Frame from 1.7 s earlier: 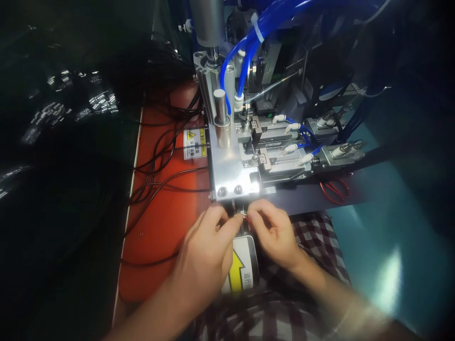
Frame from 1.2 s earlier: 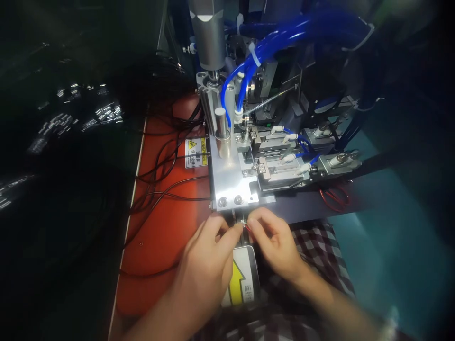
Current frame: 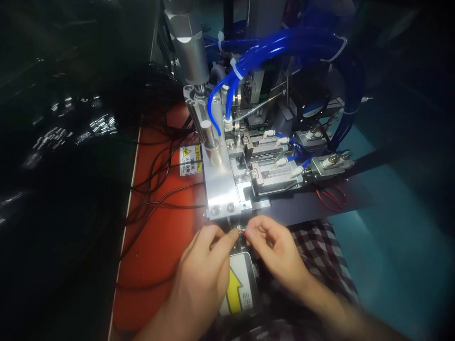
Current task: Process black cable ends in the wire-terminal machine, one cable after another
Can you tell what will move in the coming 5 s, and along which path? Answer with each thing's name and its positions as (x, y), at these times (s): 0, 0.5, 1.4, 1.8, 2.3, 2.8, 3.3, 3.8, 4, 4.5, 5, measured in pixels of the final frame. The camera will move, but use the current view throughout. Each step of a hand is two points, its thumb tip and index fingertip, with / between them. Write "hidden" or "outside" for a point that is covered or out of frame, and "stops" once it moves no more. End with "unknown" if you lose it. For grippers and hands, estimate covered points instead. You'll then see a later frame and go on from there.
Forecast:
black cable with colored wire ends: (144, 287) (142, 288) (142, 289) (140, 292) (113, 326) (122, 323) (129, 323) (120, 320) (121, 318) (130, 306) (138, 295)
left hand: (222, 243)/(238, 232) (223, 244)/(238, 233) (222, 245)/(239, 235) (222, 249)/(239, 236) (247, 281)/(250, 286) (246, 288)/(253, 295) (253, 293)/(261, 307) (241, 257)/(235, 266) (242, 255)/(238, 262) (235, 250)/(241, 255) (223, 243)/(240, 235)
right hand: (246, 229)/(249, 238) (249, 227)/(248, 232) (249, 223)/(250, 233) (250, 231)/(250, 238) (263, 263)/(262, 273) (261, 272)/(266, 283) (265, 282)/(272, 294) (247, 251)/(247, 253) (244, 250)/(245, 255) (243, 239)/(250, 250) (246, 226)/(248, 233)

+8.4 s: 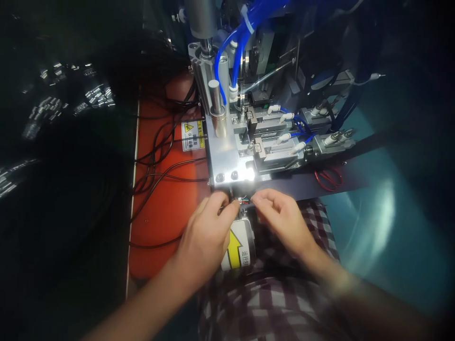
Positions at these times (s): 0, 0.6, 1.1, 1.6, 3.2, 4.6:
left hand: (225, 212)/(239, 204) (223, 214)/(237, 203) (225, 213)/(235, 205) (225, 212)/(236, 204) (164, 246)/(189, 222) (66, 292)/(113, 248)
right hand: (249, 197)/(254, 207) (248, 192)/(250, 207) (243, 194)/(248, 204) (244, 191)/(251, 209) (282, 226)/(277, 230) outside/(235, 320)

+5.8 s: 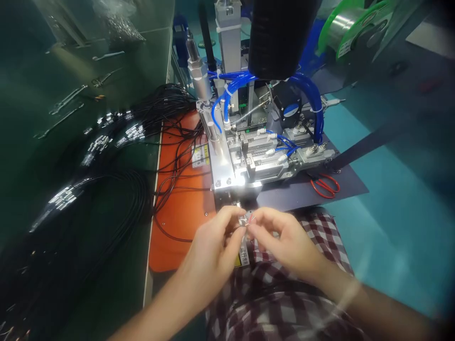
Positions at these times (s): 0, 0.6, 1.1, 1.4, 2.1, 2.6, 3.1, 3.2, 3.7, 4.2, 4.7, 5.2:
black cable with colored wire ends: (168, 235) (165, 237) (164, 235) (162, 234) (163, 231) (164, 231) (164, 233) (163, 231) (159, 232) stops
left hand: (243, 230)/(248, 224) (239, 230)/(235, 239) (237, 224)/(237, 228) (236, 219)/(238, 219) (237, 222)/(239, 221) (235, 218)/(233, 221) (236, 217)/(234, 222) (236, 217)/(233, 224) (232, 214)/(229, 225) (232, 215)/(230, 225) (233, 215)/(230, 226) (237, 219)/(233, 226)
right hand: (247, 228)/(249, 234) (257, 218)/(256, 221) (239, 222)/(244, 227) (240, 224)/(243, 229) (238, 223)/(249, 234) (237, 226)/(247, 235) (237, 224)/(245, 235) (237, 224)/(243, 237) (247, 222)/(232, 212) (247, 222)/(234, 214) (248, 224)/(236, 217) (234, 218)/(238, 221)

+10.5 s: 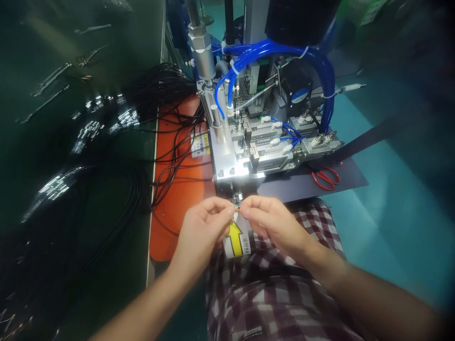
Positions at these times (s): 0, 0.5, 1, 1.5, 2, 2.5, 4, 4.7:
black cable with colored wire ends: (164, 226) (163, 228) (164, 225) (164, 227) (163, 229) (167, 219) (173, 210) (173, 211)
left hand: (235, 207)/(234, 216) (235, 206)/(232, 215) (232, 205)/(231, 212) (233, 204)/(231, 211) (236, 207)/(235, 212) (231, 205)/(238, 204) (227, 203)/(241, 198) (227, 203)/(240, 198)
right hand: (241, 211)/(244, 220) (241, 205)/(243, 211) (237, 208)/(241, 214) (238, 203)/(239, 209) (238, 202)/(242, 211) (243, 196)/(247, 207) (245, 193)/(247, 200) (245, 194)/(247, 199)

